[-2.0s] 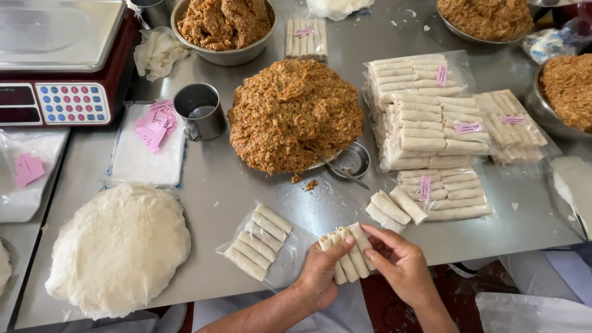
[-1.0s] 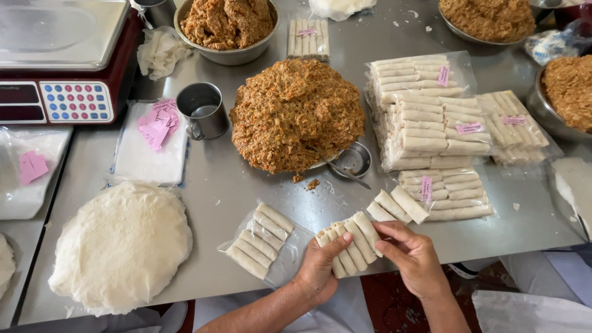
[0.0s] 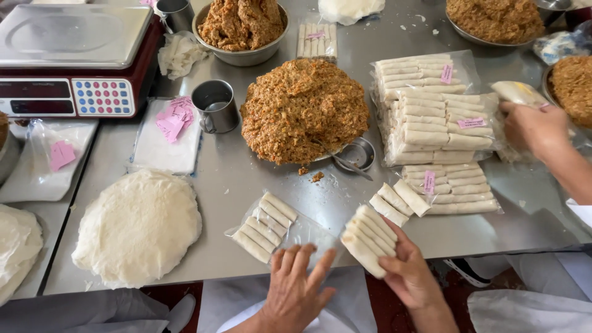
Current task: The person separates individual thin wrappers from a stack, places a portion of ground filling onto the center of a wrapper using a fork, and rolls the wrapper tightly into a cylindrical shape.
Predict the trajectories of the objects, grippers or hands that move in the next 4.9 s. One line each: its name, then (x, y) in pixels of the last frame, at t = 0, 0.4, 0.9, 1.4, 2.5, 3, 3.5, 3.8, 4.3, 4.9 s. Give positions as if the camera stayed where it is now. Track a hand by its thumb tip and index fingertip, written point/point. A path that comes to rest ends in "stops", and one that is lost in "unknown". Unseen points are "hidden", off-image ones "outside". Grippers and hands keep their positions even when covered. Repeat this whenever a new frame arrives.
bunch of spring rolls: (370, 240) (346, 286) (318, 259) (303, 251) (296, 253) (286, 246) (287, 243) (288, 243) (289, 243) (289, 251)
single spring roll: (388, 211) (388, 211) (388, 211) (388, 211) (388, 211) (386, 206) (377, 228) (381, 248) (329, 249) (307, 228)
left hand: (332, 292)/(331, 251) (308, 274)/(315, 275) (311, 277)/(311, 283) (311, 279)/(310, 283) (294, 287)/(298, 232) (328, 285)/(324, 257) (316, 253)/(317, 258) (320, 255)/(316, 265) (326, 278)/(318, 254) (273, 213)/(269, 200)
right hand: (381, 261)/(377, 219) (363, 300)/(340, 261) (317, 283)/(334, 242) (304, 272)/(318, 232) (288, 267)/(294, 227) (403, 218)/(397, 208) (378, 243)/(386, 220) (388, 262)/(387, 244) (335, 264)/(338, 258) (319, 261)/(320, 242)

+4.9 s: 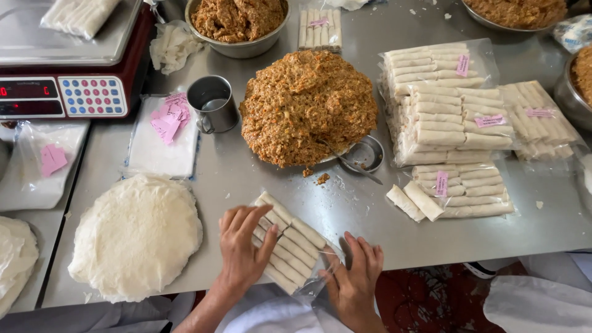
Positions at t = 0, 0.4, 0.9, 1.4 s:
clear plastic bag of spring rolls: (287, 244) (278, 242) (276, 243) (261, 246)
left hand: (275, 224)/(271, 209) (282, 267)/(290, 270) (269, 305)/(280, 305) (280, 316)/(294, 312)
right hand: (325, 271)/(324, 250) (324, 291)/(312, 291) (334, 270)/(334, 246) (311, 267)/(304, 269)

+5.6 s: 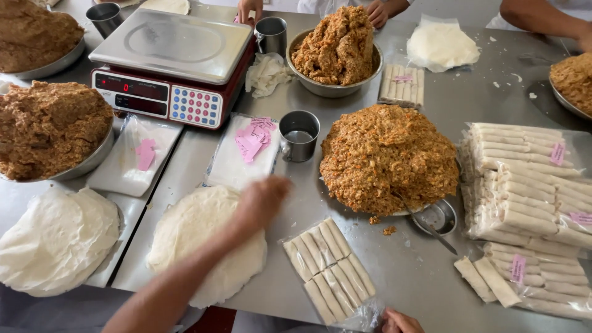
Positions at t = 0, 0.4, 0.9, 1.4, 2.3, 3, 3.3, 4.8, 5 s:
clear plastic bag of spring rolls: (329, 272) (331, 271) (333, 270) (337, 263) (333, 272) (332, 267) (337, 268) (570, 280) (565, 279)
bunch of spring rolls: (339, 290) (339, 289) (342, 288) (353, 280) (343, 290) (344, 283) (346, 288) hidden hidden
pink paper label: hidden hidden (246, 143) (376, 310) (356, 320) (350, 295) (351, 296) (536, 261) (531, 259)
left hand: (280, 187)/(287, 189) (250, 146)/(252, 156) (250, 143)/(247, 143) (375, 311)/(382, 310) outside outside/(351, 311) outside/(344, 325) (562, 249)/(531, 224) (516, 262)/(534, 236)
right hand: (388, 327)/(383, 314) (387, 315)/(384, 306) (390, 313)/(383, 300) (375, 311)/(374, 303) (358, 319)/(364, 332) (356, 302)/(355, 287) (353, 317)/(344, 316) (579, 296)/outside (569, 304)/outside

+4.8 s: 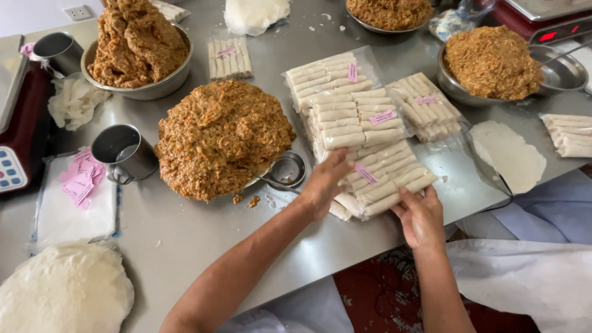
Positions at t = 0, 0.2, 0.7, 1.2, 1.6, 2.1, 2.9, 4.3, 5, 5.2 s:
single spring roll: (339, 210) (339, 210) (347, 210) (338, 212) (341, 213) (345, 225) (360, 224) (330, 231) stops
single spring roll: (350, 203) (350, 203) (350, 203) (350, 203) (350, 206) (353, 218) (350, 212) (339, 221) stops
thin round wrapper: hidden hidden hidden hidden hidden hidden (42, 317) (12, 329) (104, 292) (106, 272)
left hand: (359, 158)/(348, 146) (354, 181)/(357, 154) (332, 216)/(342, 191) (324, 220)/(330, 192) (350, 220)/(334, 183) (359, 233)/(345, 210) (359, 223)/(349, 194) outside (68, 295)/(77, 301) (63, 267)/(57, 263)
right hand: (401, 186)/(418, 171) (400, 195)/(422, 180) (358, 209)/(358, 210) (358, 196)/(355, 174) (417, 194)/(442, 181) (400, 185)/(439, 176) (415, 176)/(442, 164) (86, 320)/(62, 320) (133, 270)/(130, 262) (146, 241)/(144, 237)

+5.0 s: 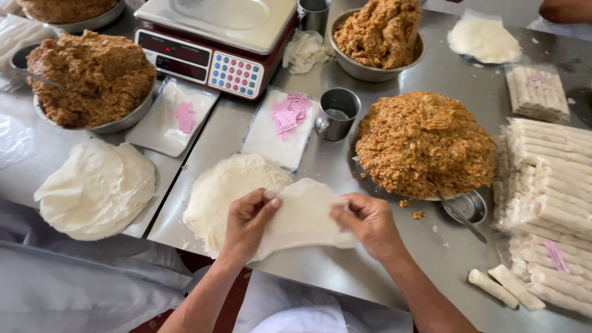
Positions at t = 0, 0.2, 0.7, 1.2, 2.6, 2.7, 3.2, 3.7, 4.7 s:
thin round wrapper: (305, 215) (337, 204) (351, 245) (360, 243) (389, 254) (379, 257) (374, 264) stops
thin round wrapper: hidden hidden hidden (330, 247) (252, 210) stops
metal fork: (465, 222) (465, 222) (465, 222) (465, 222) (465, 222) (465, 222) (465, 222) (467, 205) (450, 202)
left hand: (276, 200)/(277, 207) (307, 182)/(305, 176) (310, 261)/(321, 238) (320, 258)/(320, 253) (347, 243)/(340, 188) (373, 241)/(374, 229) (356, 287)/(370, 279) (373, 316)/(367, 280) (363, 274)/(351, 234)
right hand: (332, 212)/(331, 204) (378, 200)/(372, 195) (357, 280)/(343, 276) (332, 254)/(332, 253) (405, 254)/(394, 249) (408, 241)/(402, 243) (421, 274)/(405, 267) (433, 214)/(452, 209) (433, 221)/(447, 205)

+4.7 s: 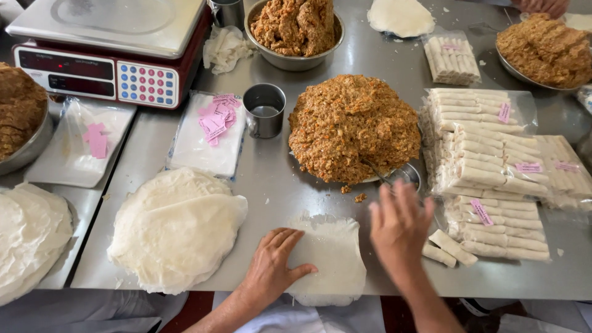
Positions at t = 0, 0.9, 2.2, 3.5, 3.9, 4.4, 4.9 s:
thin round wrapper: (323, 260) (323, 260) (323, 260) (320, 258) (321, 260) (328, 240) (321, 246)
metal fork: (387, 182) (386, 187) (386, 186) (349, 271) (386, 174) (403, 190) (403, 190)
portion of ground filling: hidden hidden (365, 167) (325, 269) (327, 268) (329, 254) (323, 262)
left hand: (317, 270)/(301, 231) (307, 244)/(300, 226) (297, 249)/(294, 234) (310, 293)/(320, 291) (314, 292)/(318, 293) (321, 250)/(319, 248) (297, 260)/(300, 264)
right hand: (375, 203)/(384, 185) (402, 192)/(395, 189) (400, 193)/(395, 185) (373, 277)/(362, 270) (412, 189)/(396, 178) (340, 265)/(333, 230) (345, 265)/(341, 258)

